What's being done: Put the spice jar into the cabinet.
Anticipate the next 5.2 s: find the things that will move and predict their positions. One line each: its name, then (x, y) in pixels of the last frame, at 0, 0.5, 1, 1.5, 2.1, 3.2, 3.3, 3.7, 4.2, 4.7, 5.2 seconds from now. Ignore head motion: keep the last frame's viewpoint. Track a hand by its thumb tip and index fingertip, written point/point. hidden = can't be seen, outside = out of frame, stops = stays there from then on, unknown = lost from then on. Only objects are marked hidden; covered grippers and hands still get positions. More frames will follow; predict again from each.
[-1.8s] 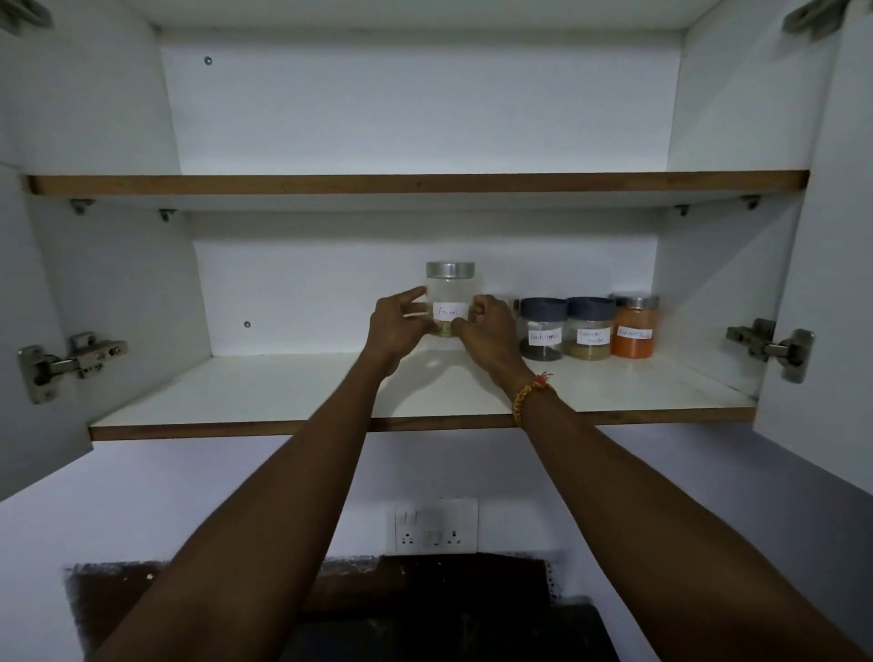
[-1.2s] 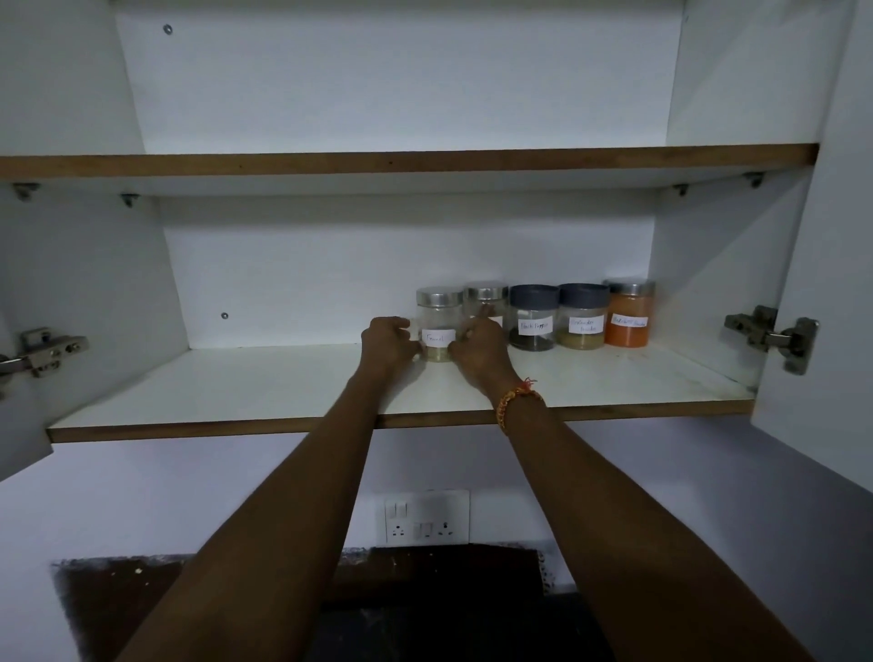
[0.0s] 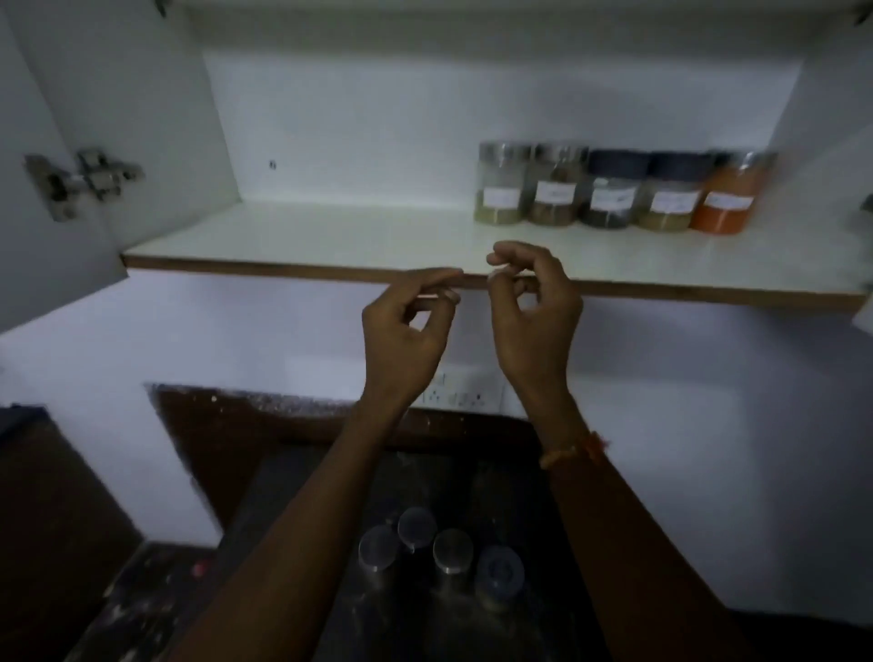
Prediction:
steel-lidded jar of brown spice: (379, 557) (379, 557) (375, 556) (364, 502) (382, 382) (429, 116) (433, 138) (441, 188) stops
left hand: (441, 296)/(454, 272) (375, 532)/(377, 508) (378, 578)/(371, 527) (383, 492)/(351, 467) (340, 404)/(368, 373) (403, 137)/(411, 115) (408, 161)/(413, 144) (423, 210)/(428, 201) (424, 221)/(424, 205) (413, 188)/(419, 175) (403, 447)/(409, 436)
right hand: (504, 273)/(499, 250) (396, 537)/(398, 523) (385, 579)/(382, 552) (349, 547)/(392, 484) (416, 408)/(397, 385) (438, 136)/(454, 106) (439, 158)/(455, 134) (451, 213)/(460, 202) (449, 208)/(456, 204) (451, 185)/(450, 160) (460, 442)/(457, 417)

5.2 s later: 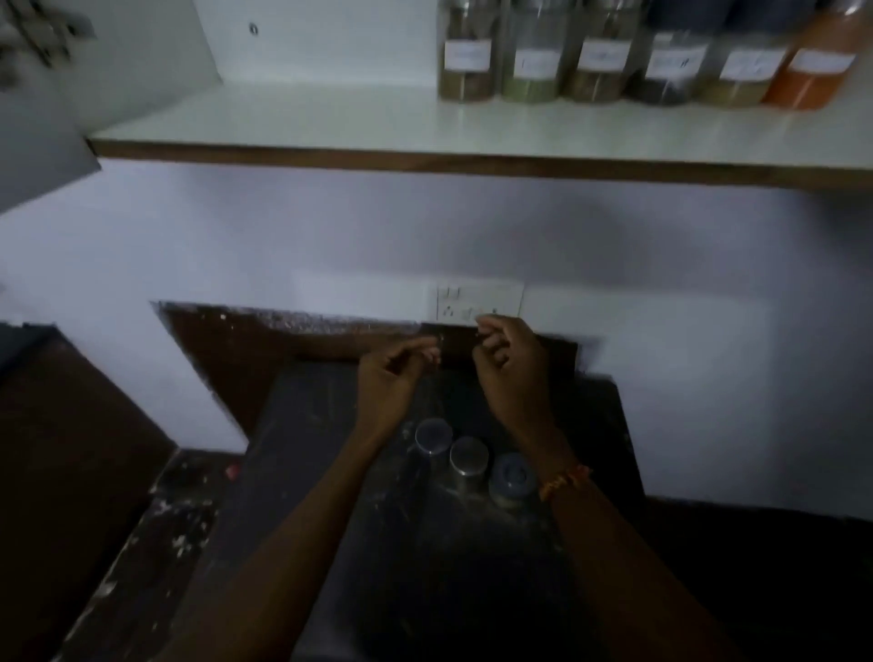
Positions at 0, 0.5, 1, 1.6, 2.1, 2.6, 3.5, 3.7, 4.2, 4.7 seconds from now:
grey-lidded garam masala jar: (511, 480) (508, 466) (522, 466) (512, 354) (439, 254) (362, 132) (380, 20) (387, 32) (393, 32) (388, 19)
left hand: (425, 353)/(430, 343) (478, 483)/(482, 477) (496, 489)/(499, 470) (481, 388)/(475, 336) (463, 331)/(393, 254) (327, 188)/(303, 116) (355, 52)/(351, 23) (365, 65)/(364, 43) (358, 85)/(359, 59) (335, 45)/(352, 19)
right hand: (485, 348)/(482, 322) (487, 485)/(503, 451) (503, 487)/(534, 445) (528, 361)/(547, 313) (434, 289)/(474, 234) (405, 170)/(418, 124) (391, 53)/(401, 39) (392, 70)/(409, 53) (397, 74)/(416, 57) (422, 14)/outside

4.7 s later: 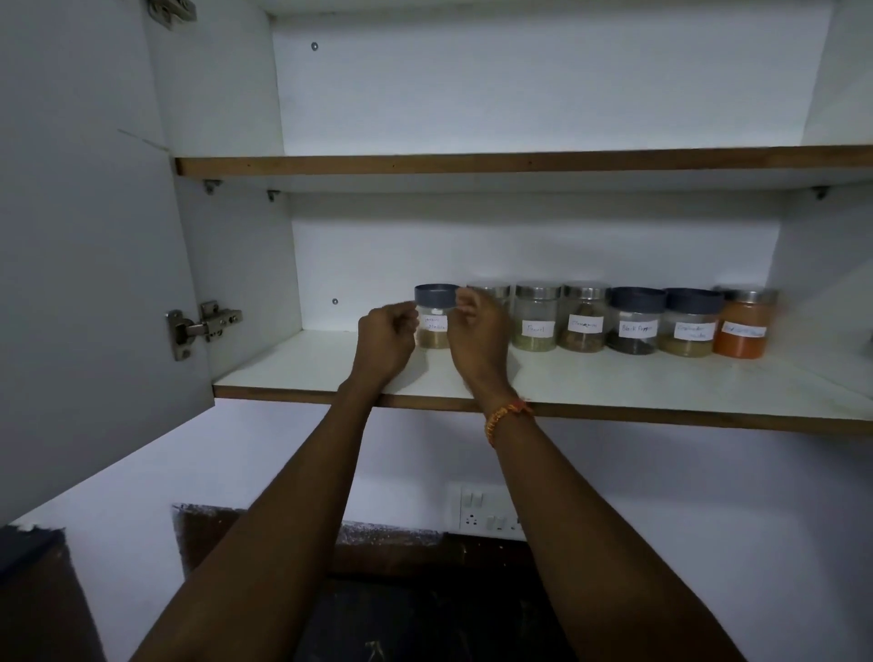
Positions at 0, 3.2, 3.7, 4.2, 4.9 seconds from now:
steel-lidded cloves jar: hidden (473, 426) (402, 297) (384, 317) (391, 315)
right hand: (462, 314)/(457, 299) (516, 448)/(500, 422) (412, 322)/(432, 286) (387, 335)/(399, 316) (397, 338)/(409, 325)

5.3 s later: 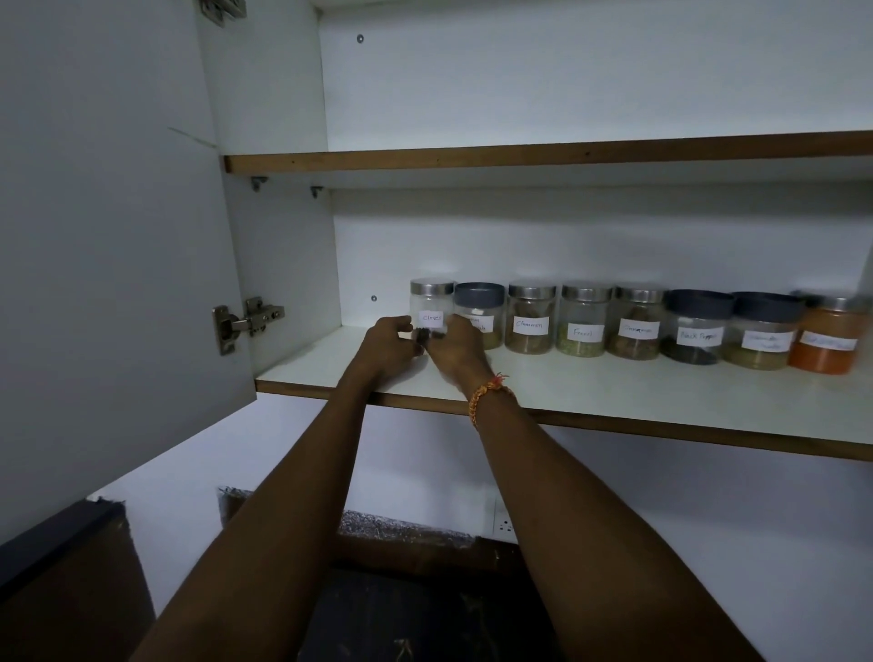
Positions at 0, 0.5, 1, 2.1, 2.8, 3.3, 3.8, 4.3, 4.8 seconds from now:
steel-lidded black pepper jar: outside outside outside outside (483, 550) (441, 517) (394, 325) (380, 302) (384, 313)
left hand: (419, 351)/(411, 328) (415, 479)/(427, 463) outside outside (453, 611)/(426, 555) (410, 560)/(405, 512) (370, 348)/(370, 319) (363, 318)/(374, 307) (372, 332)/(365, 323)
right hand: (427, 339)/(435, 331) (463, 454)/(457, 438) outside outside/(506, 607) (499, 556)/(499, 522) (450, 542)/(462, 497) (388, 359)/(427, 324) (374, 325)/(402, 301) (375, 347)/(395, 331)

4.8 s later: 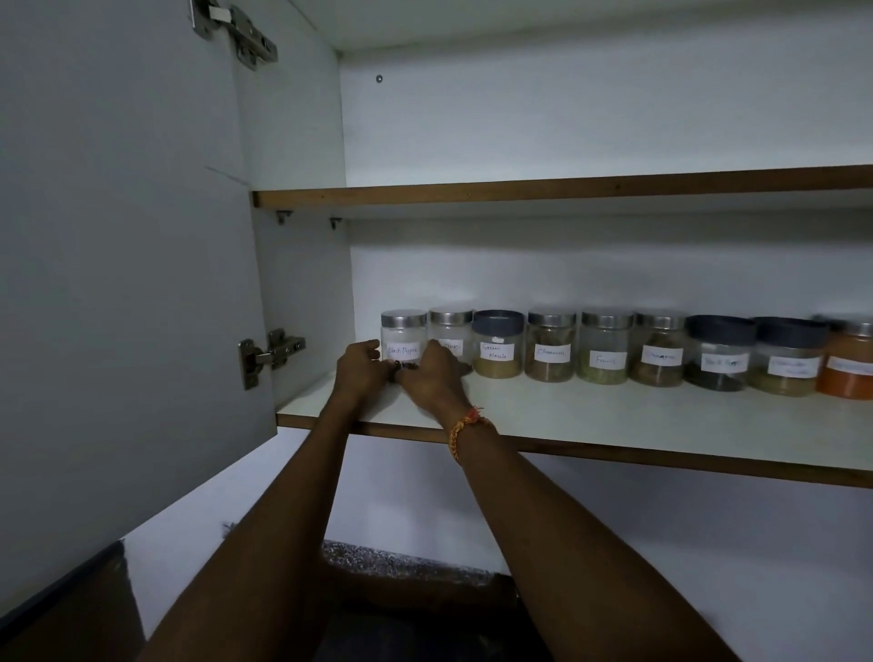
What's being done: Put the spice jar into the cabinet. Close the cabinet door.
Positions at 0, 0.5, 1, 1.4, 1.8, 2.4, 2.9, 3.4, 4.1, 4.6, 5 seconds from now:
left hand: (393, 362)/(385, 353) (395, 363)/(397, 350) (400, 357)/(401, 352) (397, 356)/(391, 337) (437, 345)/(427, 314) (545, 342)/(510, 277) (708, 417)/(657, 300) unknown
right hand: (397, 378)/(416, 361) (396, 385)/(409, 360) (397, 384)/(411, 364) (412, 358)/(419, 341) (456, 347)/(473, 309) (630, 346)/(659, 277) outside unknown

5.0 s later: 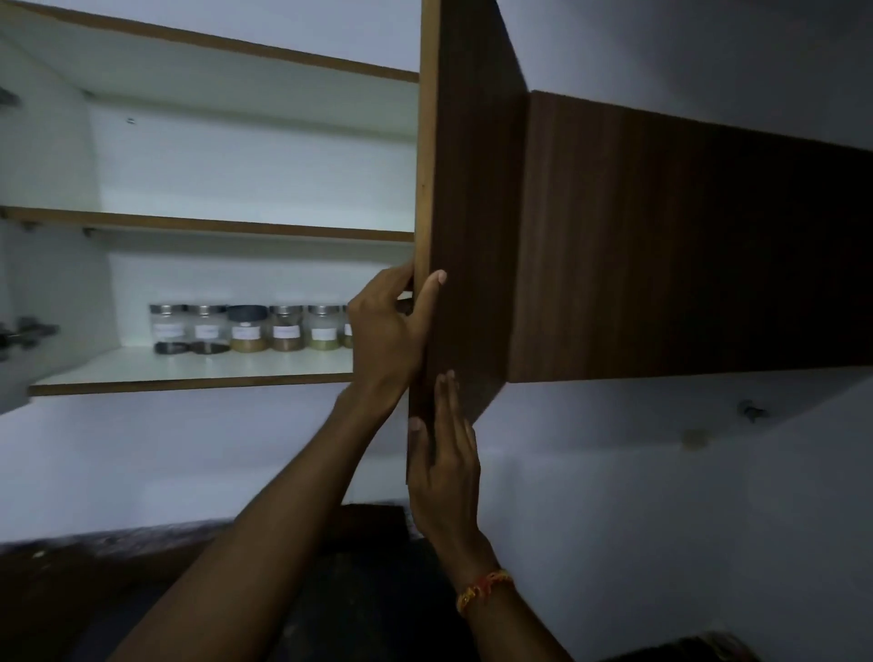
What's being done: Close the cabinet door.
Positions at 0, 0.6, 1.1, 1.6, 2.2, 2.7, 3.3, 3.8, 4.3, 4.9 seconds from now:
wooden cabinet door with white inside: (471, 225) (413, 226) stops
wooden cabinet door with white inside: (11, 300) (11, 300) (11, 300) (11, 300) (11, 300) (11, 300) outside outside (120, 193) (139, 211)
left hand: (438, 273)/(430, 261) (309, 272)/(303, 270) (306, 270)/(302, 271) (308, 307)/(300, 314) outside outside outside (14, 357)/outside (233, 359)/(216, 317) (263, 378)/(259, 325)
right hand: (417, 420)/(443, 377) (329, 399)/(336, 354) (332, 399)/(329, 350) (313, 403)/(324, 356) outside outside outside outside/(61, 382) (255, 393)/(278, 350) (329, 361)/(348, 334)

